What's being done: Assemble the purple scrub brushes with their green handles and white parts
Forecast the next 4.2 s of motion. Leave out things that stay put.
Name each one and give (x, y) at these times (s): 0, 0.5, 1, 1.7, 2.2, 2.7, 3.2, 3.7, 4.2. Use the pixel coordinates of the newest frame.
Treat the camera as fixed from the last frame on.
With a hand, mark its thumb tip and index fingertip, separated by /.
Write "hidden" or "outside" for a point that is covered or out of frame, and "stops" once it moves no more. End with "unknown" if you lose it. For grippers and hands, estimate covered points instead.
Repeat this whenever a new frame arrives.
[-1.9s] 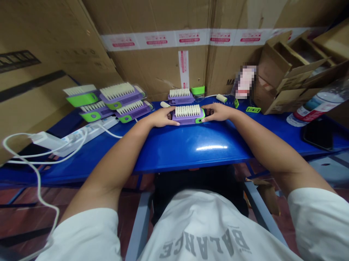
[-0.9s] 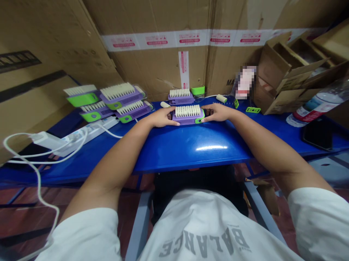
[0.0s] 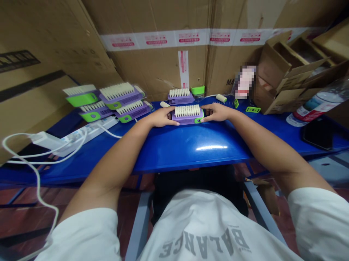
purple scrub brush with white bristles: (188, 115) (188, 115) (187, 114) (187, 114) (187, 114) (186, 126) (184, 127) (179, 123) (182, 133)
left hand: (179, 125)/(180, 111) (179, 125)/(180, 111) (179, 126)/(179, 110) (179, 125)/(179, 111) (179, 125)/(178, 111) (178, 110)/(176, 119) (185, 125)/(186, 116) (176, 119)/(175, 111) (175, 132)/(184, 114)
right hand: (199, 123)/(196, 112) (198, 123)/(195, 113) (205, 119)/(204, 110) (223, 108)/(232, 97) (222, 109)/(228, 102) (220, 110)/(222, 107) (219, 111)/(220, 110) (216, 112)/(218, 104) (216, 112)/(217, 102)

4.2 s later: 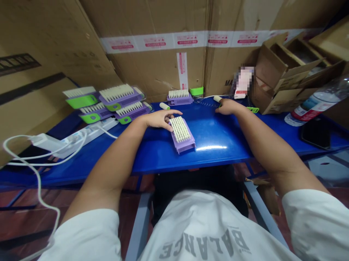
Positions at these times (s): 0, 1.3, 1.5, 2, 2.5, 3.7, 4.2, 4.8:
purple scrub brush with white bristles: (182, 134) (181, 116) stops
green end cap with spring: hidden (220, 105) (220, 105) (220, 107) (220, 109) (216, 112) stops
left hand: (175, 133)/(183, 115) (174, 126)/(173, 111) stops
right hand: (216, 112)/(216, 103) (213, 114)/(215, 104) (215, 113)/(216, 106) (216, 116)/(218, 112) (219, 119)/(215, 111) (215, 121)/(211, 112) stops

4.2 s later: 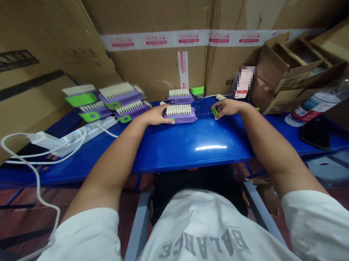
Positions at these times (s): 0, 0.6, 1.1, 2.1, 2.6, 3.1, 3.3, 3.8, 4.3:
right hand: (213, 122)/(210, 112) (214, 123)/(209, 112) (216, 123)/(219, 118) (214, 124)/(218, 118) (214, 124)/(217, 118) (213, 124)/(216, 119) (212, 123)/(217, 119) (211, 123)/(215, 120) (211, 125)/(216, 117)

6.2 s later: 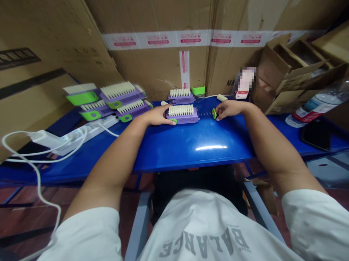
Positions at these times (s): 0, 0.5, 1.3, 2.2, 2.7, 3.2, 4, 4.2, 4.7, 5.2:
green end cap with spring: (214, 113) (211, 114) (211, 114) (209, 113) (210, 113) (206, 113) stops
right hand: (214, 124)/(216, 119) (212, 124)/(215, 119) (211, 123)/(207, 113) (208, 122)/(206, 113) (208, 122)/(207, 111) (204, 123)/(204, 115) (204, 123)/(202, 113) stops

